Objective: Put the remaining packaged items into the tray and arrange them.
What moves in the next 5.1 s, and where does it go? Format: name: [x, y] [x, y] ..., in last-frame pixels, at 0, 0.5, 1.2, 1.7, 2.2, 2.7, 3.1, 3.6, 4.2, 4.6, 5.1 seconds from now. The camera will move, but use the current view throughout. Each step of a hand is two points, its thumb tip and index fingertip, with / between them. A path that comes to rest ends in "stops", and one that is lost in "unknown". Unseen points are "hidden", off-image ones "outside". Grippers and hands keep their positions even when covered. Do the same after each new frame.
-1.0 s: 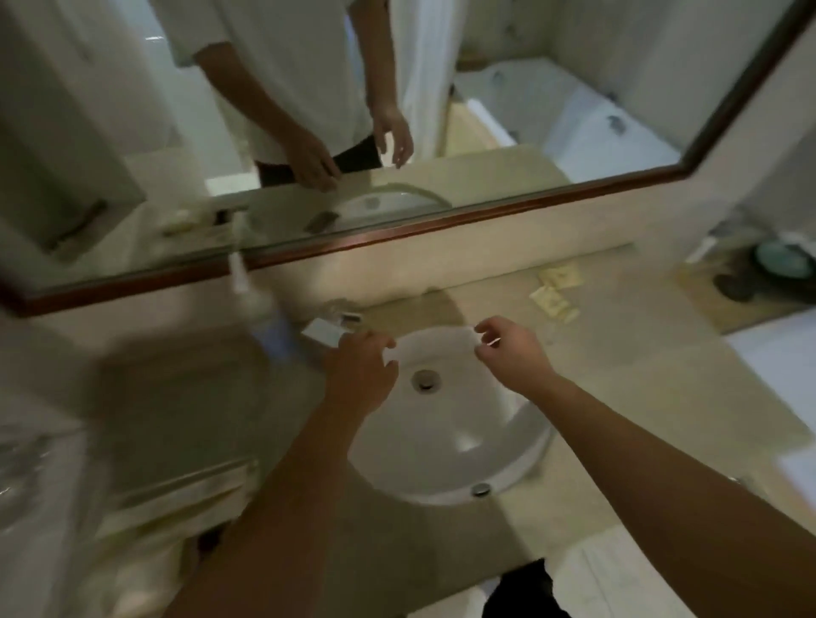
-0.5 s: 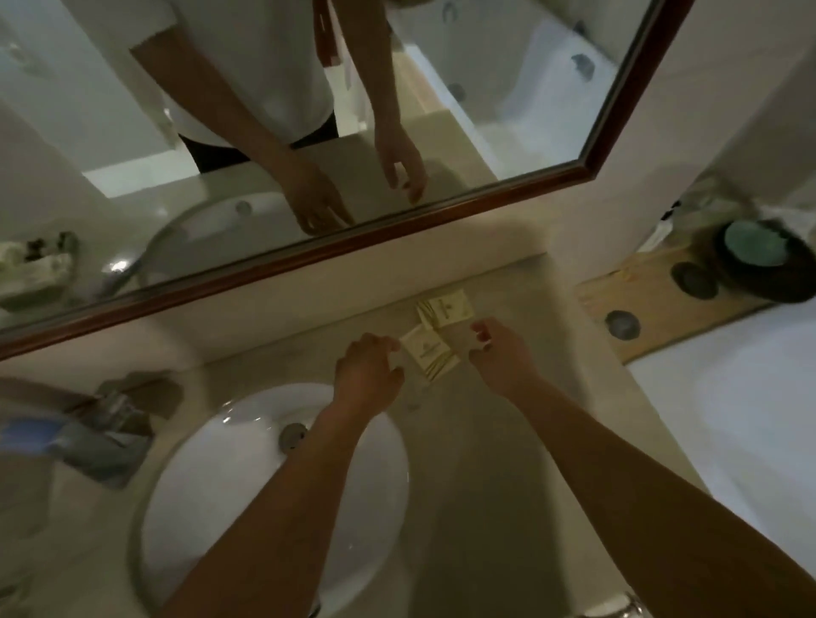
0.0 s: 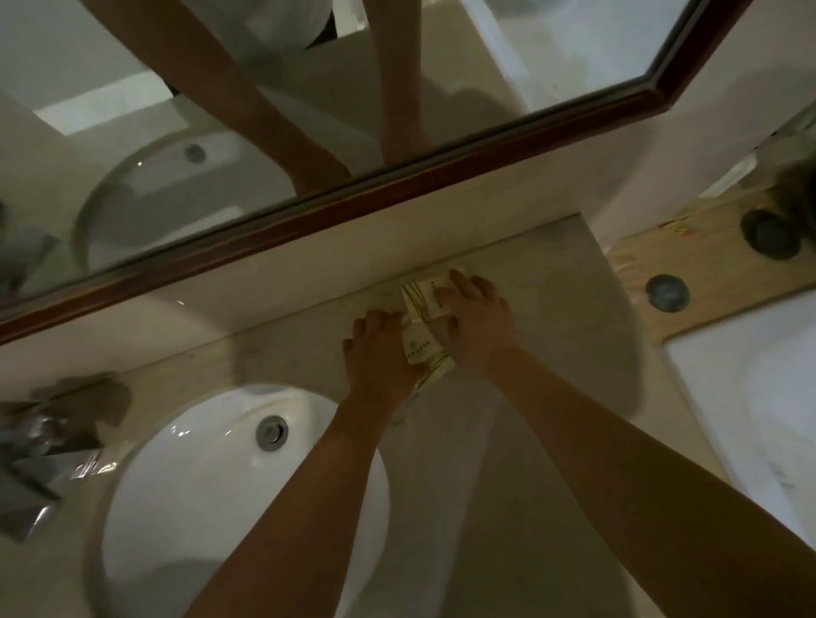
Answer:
cream sachet with gold stripes: [425, 350] [415, 351] [118, 500] outside outside outside outside outside outside outside outside
cream sachet with gold stripes: [430, 298] [445, 308] [125, 468] outside outside outside outside outside outside outside outside
left hand: [429, 365]/[403, 315] [404, 350]/[392, 322] [71, 513]/[83, 488] outside outside outside outside outside outside outside outside
right hand: [450, 321]/[437, 292] [457, 329]/[458, 291] [108, 500]/[107, 494] outside outside outside outside outside outside outside outside

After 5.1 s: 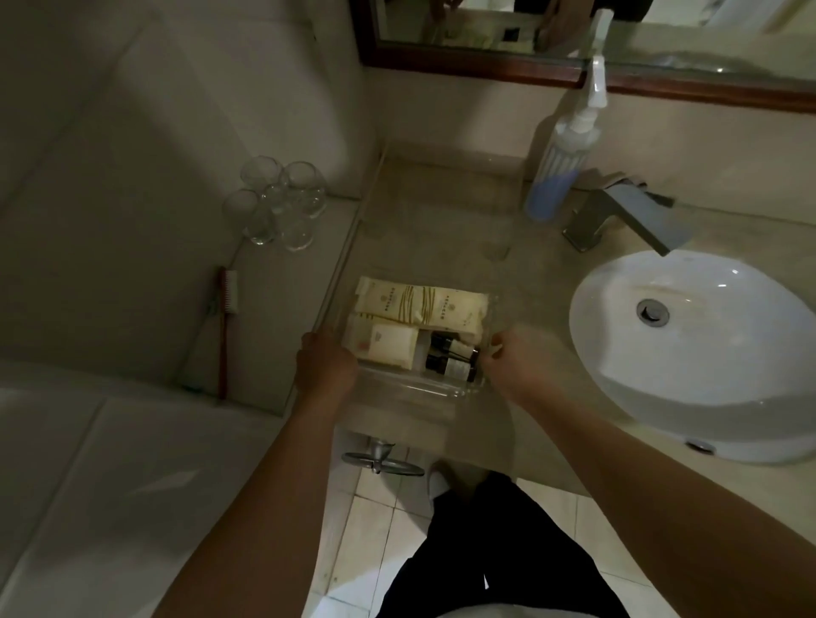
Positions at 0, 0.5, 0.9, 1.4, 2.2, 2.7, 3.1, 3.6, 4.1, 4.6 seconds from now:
clear acrylic toiletry tray: [414, 335] [420, 326] [427, 297] [421, 288] [423, 286] [428, 279] [431, 259] [439, 230] [448, 209] [447, 200]
left hand: [336, 350]/[327, 329] [340, 341]/[335, 325] [350, 316]/[342, 291] [350, 302]/[343, 283] [354, 303]/[343, 284] [354, 289]/[345, 271] [366, 275]/[359, 255] [390, 242]/[379, 223] [410, 233]/[398, 235] [400, 237]/[393, 230]
right hand: [488, 352]/[492, 357] [499, 347]/[497, 335] [501, 320]/[500, 305] [493, 312]/[495, 299] [497, 302]/[500, 288] [497, 301]/[502, 286] [497, 283]/[504, 267] [484, 276]/[499, 249] [502, 251]/[519, 238] [498, 241]/[511, 230]

